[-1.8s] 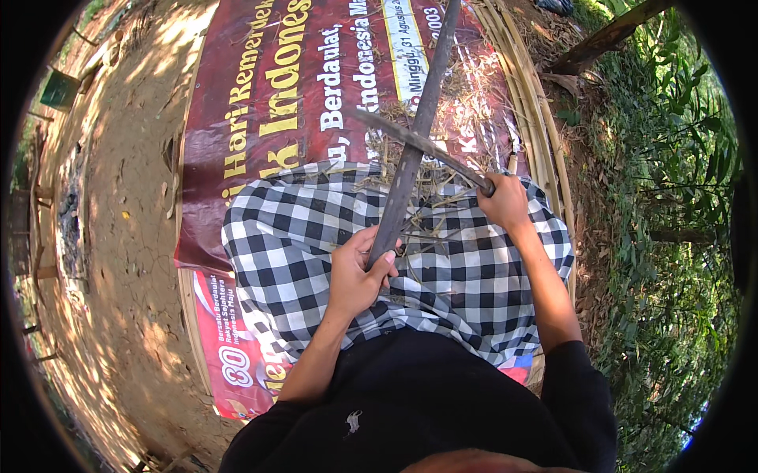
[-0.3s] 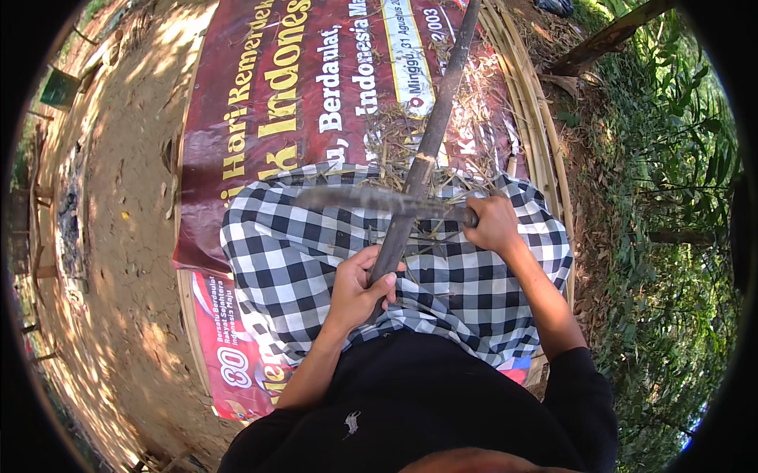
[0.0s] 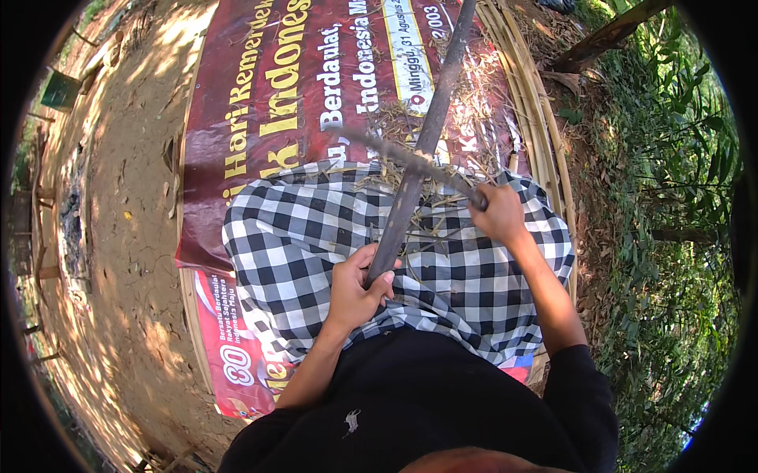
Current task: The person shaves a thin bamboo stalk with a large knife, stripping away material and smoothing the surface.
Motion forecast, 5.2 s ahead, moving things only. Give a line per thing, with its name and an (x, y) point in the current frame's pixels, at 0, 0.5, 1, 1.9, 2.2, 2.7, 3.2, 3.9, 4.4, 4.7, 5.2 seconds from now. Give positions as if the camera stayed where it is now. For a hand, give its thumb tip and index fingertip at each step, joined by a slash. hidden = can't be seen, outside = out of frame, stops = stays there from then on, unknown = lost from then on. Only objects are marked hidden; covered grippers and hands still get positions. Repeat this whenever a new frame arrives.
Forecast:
bamboo strip, dark outside and pale inside: (423, 151) (422, 145) (390, 129) (430, 133) (432, 132) (466, 111) (441, 120) (415, 153) (418, 160) stops
large knife with wooden handle: (417, 163) (432, 160) (470, 116) (494, 166) (503, 157) (637, 225) (569, 163) (507, 135) (512, 141) stops
left hand: (391, 273)/(391, 247) (386, 273)/(386, 248) (385, 223)/(400, 219) (394, 153)/(397, 127) (405, 115)/(428, 100) (456, 126)/(422, 93) (469, 173)/(422, 157) (437, 168)/(394, 77) (370, 135)/(395, 69) (324, 120)/(373, 67) (285, 120)/(383, 73)
right hand: (478, 195)/(486, 195) (484, 193)/(489, 193) (473, 194)/(484, 216) (464, 247)/(470, 247) (476, 249)/(480, 250) (600, 251)/(588, 258) (528, 236)/(531, 254) (486, 236)/(494, 256) (487, 241)/(493, 257) stops

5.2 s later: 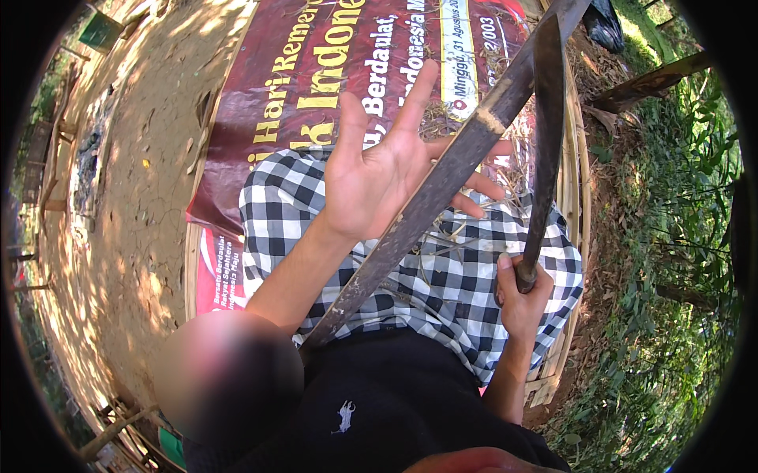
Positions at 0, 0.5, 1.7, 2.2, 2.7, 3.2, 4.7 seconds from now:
bamboo strip, dark outside and pale inside: (459, 161) (454, 167) (431, 192) (409, 227) (412, 214) (412, 214) (420, 222)
large knife with wooden handle: (547, 166) (542, 164) (408, 178) (565, 140) (394, 203) (414, 190) (398, 225)
left hand: (337, 89)/(441, 66) (421, 107)/(479, 123) (433, 205)/(431, 216) (408, 235)/(412, 246) (413, 229)/(415, 238) (409, 229)/(404, 235) (414, 250)/(416, 259)
right hand: (500, 257)/(504, 277) (501, 256)/(504, 276) (490, 237)/(502, 228) (559, 185)/(562, 191) (470, 254)/(476, 246) (492, 216)/(501, 209) (474, 246)/(485, 234)

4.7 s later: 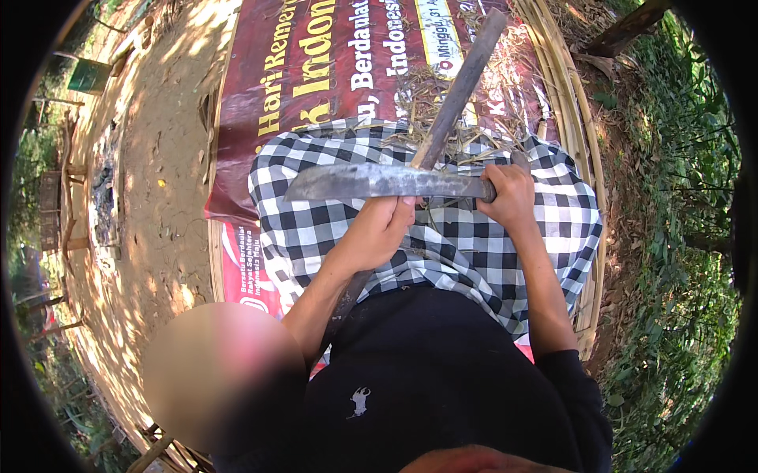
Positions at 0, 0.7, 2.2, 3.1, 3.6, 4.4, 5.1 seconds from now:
bamboo strip, dark outside and pale inside: (417, 169) (314, 165) (405, 164) (401, 168) (419, 167) (409, 159) (410, 173)
large knife with wooden handle: (403, 182) (614, 124) (378, 172) (403, 136) (387, 184) (406, 155) (385, 202)
left hand: (414, 195)/(421, 207) (320, 175)/(335, 182) (398, 187)/(415, 205) (397, 180)/(412, 195) (416, 197)/(417, 210) (399, 176)/(418, 194) (398, 203)/(416, 218)
right hand: (481, 192)/(489, 177) (603, 173)/(604, 185) (467, 207)/(477, 200) (480, 184)/(491, 187) (468, 204)/(474, 193) (483, 197)/(493, 195) (469, 205)/(475, 191)

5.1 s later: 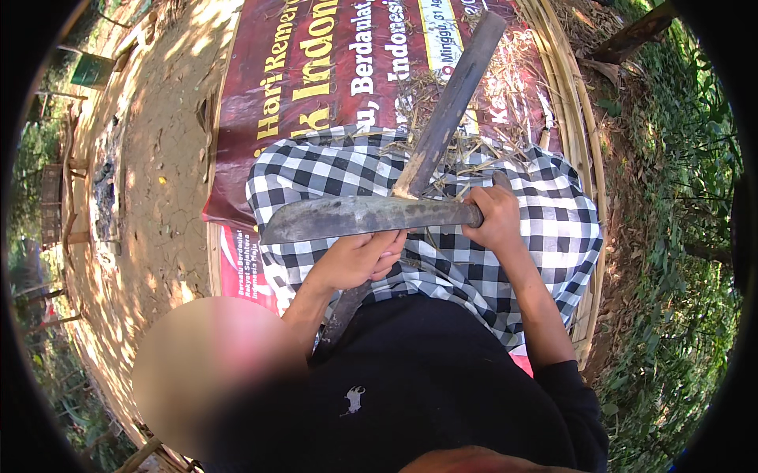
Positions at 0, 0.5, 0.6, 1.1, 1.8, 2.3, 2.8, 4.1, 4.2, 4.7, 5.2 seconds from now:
bamboo strip, dark outside and pale inside: (406, 189) (360, 184) (375, 178) (389, 166) (390, 171) (401, 176) (402, 181) (249, 175) (255, 173) (290, 78) (284, 90)
large knife with wooden handle: (381, 214) (542, 136) (433, 122) (361, 172) (365, 184) (368, 192) (369, 200) (560, 151) (542, 153) (519, 98) (519, 103)
left hand: (392, 219)/(410, 234) (357, 197)/(383, 213) (364, 190)/(392, 208) (371, 192)/(399, 214) (379, 194)/(406, 215) (386, 194)/(413, 215) (388, 204)/(409, 223) (249, 183)/(257, 194) (256, 179)/(262, 190) (288, 90)/(280, 81) (285, 94)/(285, 85)
right hand: (466, 219)/(472, 205) (529, 161)/(533, 169) (489, 187)/(499, 192) (455, 210)/(464, 203) (462, 213)/(468, 206) (466, 217)/(477, 212) (466, 221)/(473, 213) (579, 205)/(586, 212) (571, 203)/(579, 211) (530, 125)/(545, 133) (497, 133)/(502, 122)

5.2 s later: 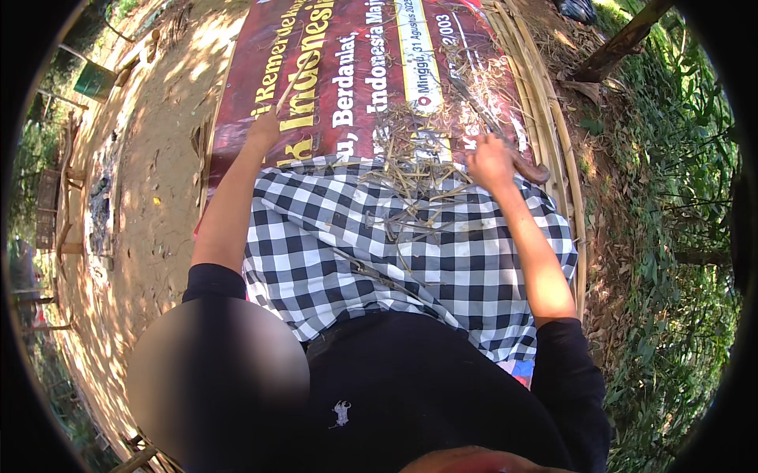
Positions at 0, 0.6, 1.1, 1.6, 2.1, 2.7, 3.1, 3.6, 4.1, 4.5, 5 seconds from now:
bamboo strip, dark outside and pale inside: (272, 118) (292, 120) (303, 108) stops
left hand: (274, 122)/(274, 113) (285, 144)/(280, 135) (334, 158)/(329, 146) (335, 164)/(331, 151) (347, 126)/(342, 125) (405, 115)/(401, 108) (429, 187)/(424, 189) (339, 129)/(337, 118) (273, 169)/(275, 168) (325, 162)/(319, 154) (387, 167)/(381, 172)
right hand: (472, 158)/(476, 146) (468, 138)/(465, 119) (392, 179)/(383, 173) (419, 221)/(412, 222) (425, 214)/(419, 212) (475, 172)/(473, 171) (505, 144)/(519, 124) (501, 155)/(514, 139) (421, 181)/(414, 179) (450, 130)/(461, 108) (445, 127)/(462, 103)

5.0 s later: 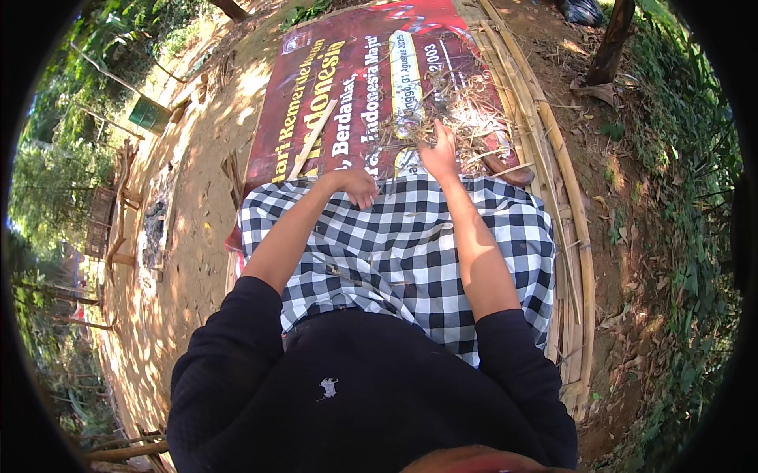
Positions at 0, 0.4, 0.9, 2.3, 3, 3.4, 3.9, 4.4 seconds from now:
left hand: (375, 190)/(374, 196) (374, 160)/(373, 144) (301, 168)/(298, 165) (197, 254)/(202, 255) (212, 235)/(219, 229) (202, 215)/(209, 206) (200, 205)/(207, 196) (298, 151)/(300, 146)
right hand: (421, 147)/(437, 123) (458, 149)/(470, 141) (421, 165)/(424, 166) (455, 153)/(457, 157) (469, 174)/(480, 168) (490, 172)/(492, 157) (492, 160)/(496, 151) (484, 161)/(487, 154)

